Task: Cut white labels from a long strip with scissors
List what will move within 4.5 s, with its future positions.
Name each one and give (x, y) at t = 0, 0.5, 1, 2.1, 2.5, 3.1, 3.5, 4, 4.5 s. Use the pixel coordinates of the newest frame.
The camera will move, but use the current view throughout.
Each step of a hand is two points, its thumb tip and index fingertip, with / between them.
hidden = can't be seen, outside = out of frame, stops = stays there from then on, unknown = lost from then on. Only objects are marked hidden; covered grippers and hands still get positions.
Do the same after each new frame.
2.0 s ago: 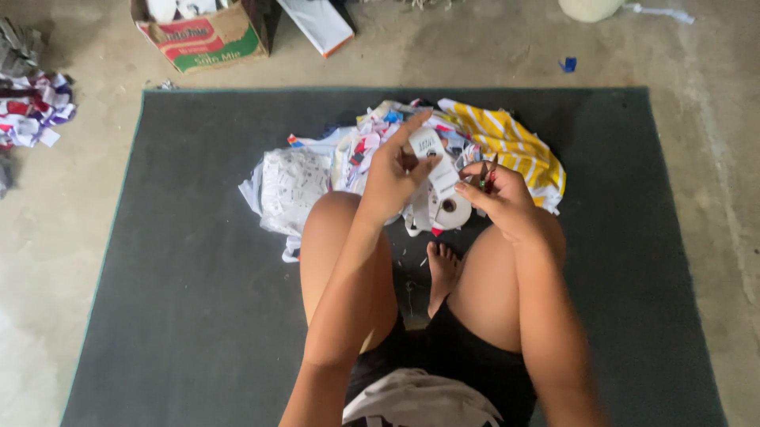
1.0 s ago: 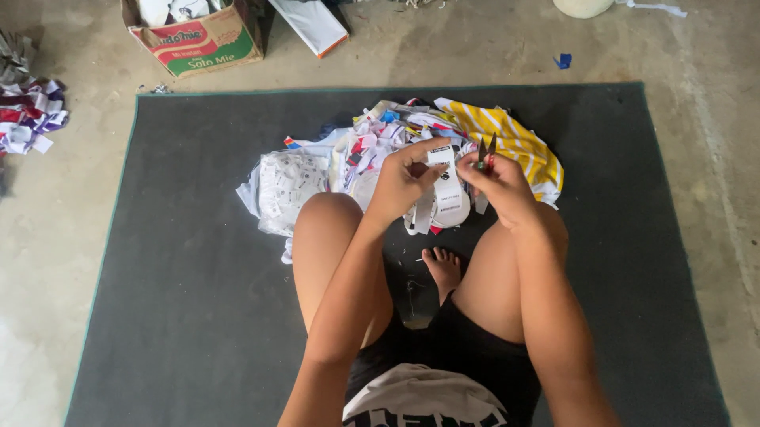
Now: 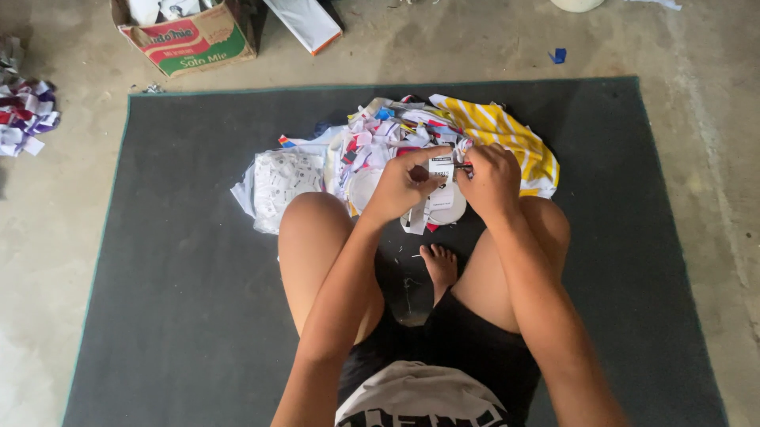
small scissors (thread snips): (463, 166) (462, 166) (459, 166) (458, 165) (455, 164) (483, 144) (503, 141) (551, 143) (513, 153)
long white printed label strip: (441, 178) (440, 179) (437, 179) (439, 178) (440, 177) (440, 170) (451, 156) (470, 181) (452, 187)
left hand: (443, 180)/(452, 148) (442, 178)/(451, 144) (438, 180)/(447, 147) (440, 181)/(449, 146) (440, 182)/(448, 147) (441, 182)/(449, 139) (443, 184)/(445, 142) (382, 193)/(373, 172) (450, 144)/(442, 130)
right hand: (463, 167)/(470, 166) (469, 165)/(470, 167) (464, 167)/(466, 166) (461, 164)/(466, 165) (459, 167)/(463, 163) (457, 150)/(472, 176) (468, 146)/(479, 156) (512, 144)/(521, 152) (476, 157)/(481, 155)

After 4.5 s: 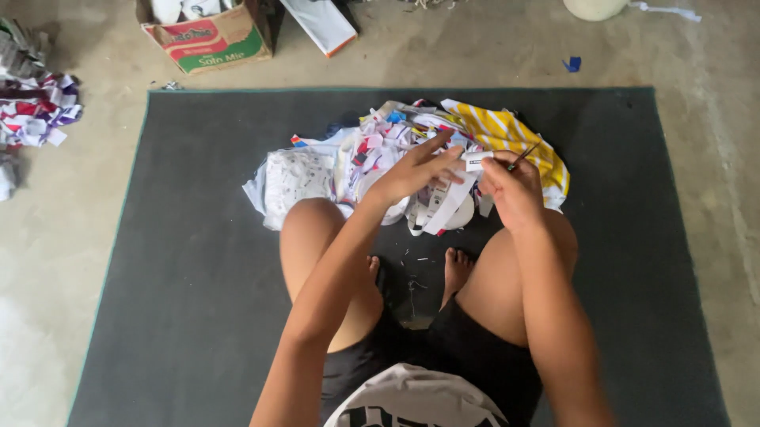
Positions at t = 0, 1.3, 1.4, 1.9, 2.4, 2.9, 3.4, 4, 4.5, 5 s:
small scissors (thread snips): (522, 158) (493, 176) (500, 170) (505, 159) (501, 153) (479, 162) (476, 160) stops
long white printed label strip: (458, 190) (447, 147) (447, 141) (467, 157) (449, 162) (452, 168) stops
left hand: (459, 146)/(452, 131) (442, 142)/(435, 102) (444, 141)/(437, 103) (464, 170)/(463, 120) (444, 153)/(450, 123) (460, 172)/(462, 133) stops
right hand: (485, 160)/(489, 158) (460, 182)/(462, 178) (465, 178)/(476, 147) (474, 159)/(478, 157) (483, 156)/(497, 163) (483, 161)/(490, 166) (483, 161)/(486, 163) (483, 159)/(487, 165) (481, 159)/(485, 164) (477, 161)/(482, 160)

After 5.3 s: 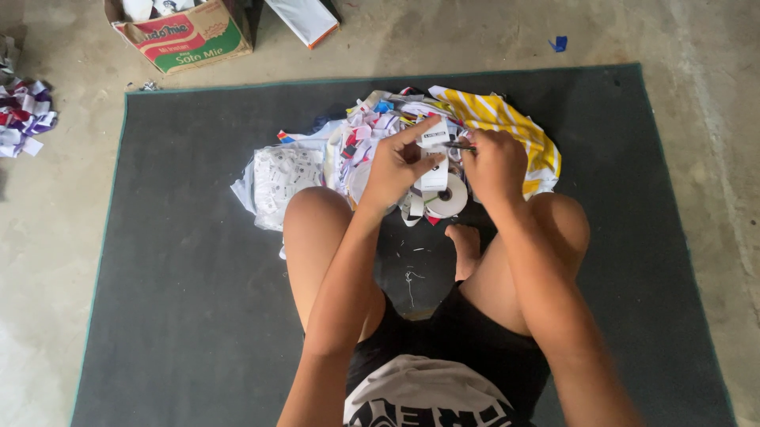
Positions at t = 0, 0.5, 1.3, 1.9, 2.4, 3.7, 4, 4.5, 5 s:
small scissors (thread snips): (460, 146) (495, 126) (496, 132) (459, 173) (465, 171) (514, 104) (576, 88) (577, 87) (562, 87)
long white printed label strip: (433, 152) (450, 145) (449, 154) (411, 154) (428, 167) (468, 163) (483, 148) (470, 171) (456, 239)
left hand: (438, 159)/(437, 119) (450, 167)/(450, 126) (402, 153)/(382, 141) (407, 153)/(381, 101) (423, 154)/(415, 110) (448, 208)/(460, 158) (420, 217)/(424, 215) (400, 268)/(413, 265) (333, 349)/(361, 362)
right hand: (464, 144)/(476, 147) (458, 139)/(466, 152) (462, 140)/(465, 144) (426, 193)/(434, 197) (441, 182)/(445, 192) (483, 109)/(483, 107) (535, 87)/(542, 110) (536, 88)/(537, 91) (523, 89)/(525, 100)

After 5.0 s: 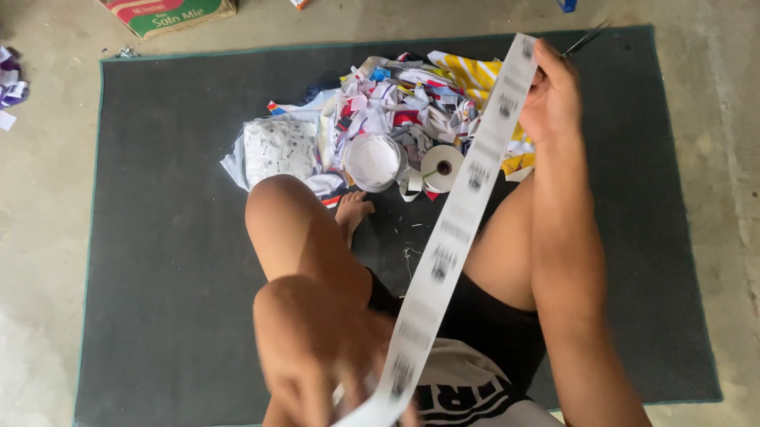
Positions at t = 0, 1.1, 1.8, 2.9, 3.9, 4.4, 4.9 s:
small scissors (thread snips): (579, 45) (476, 110) (470, 107) (467, 124) stops
long white printed label strip: (463, 213) (422, 125) (412, 128) (428, 143) (438, 147) stops
left hand: (338, 332)/(367, 345) (426, 118)/(425, 113) (420, 127)/(416, 107) (427, 146)/(433, 109) (439, 149)/(448, 110) stops
right hand: (536, 48)/(538, 61) (444, 126)/(441, 121) (443, 119)/(444, 114) (468, 127)/(483, 132) (467, 123)/(472, 125) stops

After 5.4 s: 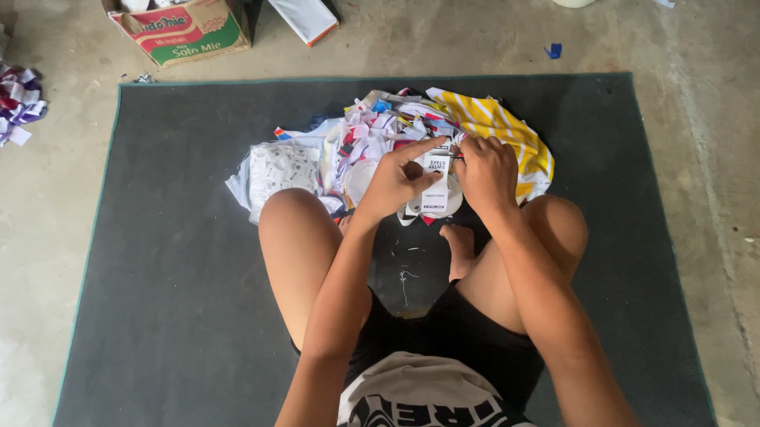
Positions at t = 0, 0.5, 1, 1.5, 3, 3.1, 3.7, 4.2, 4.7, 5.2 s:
small scissors (thread snips): (456, 155) (455, 155) (471, 149) (508, 129) (505, 172) (506, 172) (487, 155) (478, 148) (472, 158) (470, 157)
long white printed label strip: (436, 177) (435, 176) (430, 173) (448, 159) (456, 167) (456, 167) (424, 144) (436, 146) (450, 160) (449, 161)
left hand: (436, 177)/(446, 140) (437, 179)/(445, 140) (434, 174)/(437, 134) (436, 199)/(448, 166) (456, 146)/(454, 116) (455, 156)/(451, 117) (421, 140)/(418, 118) (440, 155)/(440, 114) (450, 170)/(462, 130) (449, 170)/(461, 131)
right hand: (460, 153)/(466, 156) (460, 156)/(464, 154) (457, 150)/(473, 156) (475, 140)/(460, 131) (469, 185)/(458, 171) (469, 184)/(458, 171) (472, 154)/(468, 151) (477, 151)/(490, 160) (478, 158)/(486, 169) (477, 159)/(481, 166)

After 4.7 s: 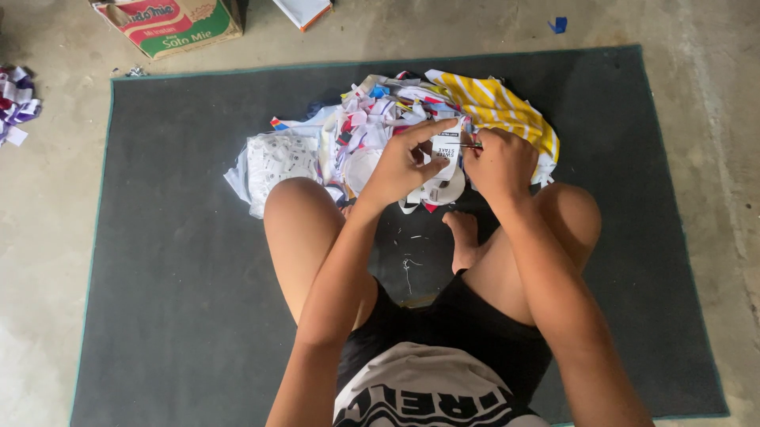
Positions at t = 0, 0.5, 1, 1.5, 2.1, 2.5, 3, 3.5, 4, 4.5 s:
right hand: (476, 146)/(484, 158) (475, 147)/(479, 154) (475, 147)/(476, 148) (474, 147)/(477, 151) (473, 145)/(477, 149) (476, 146)/(481, 152) (475, 141)/(479, 146) (473, 142)/(475, 141) stops

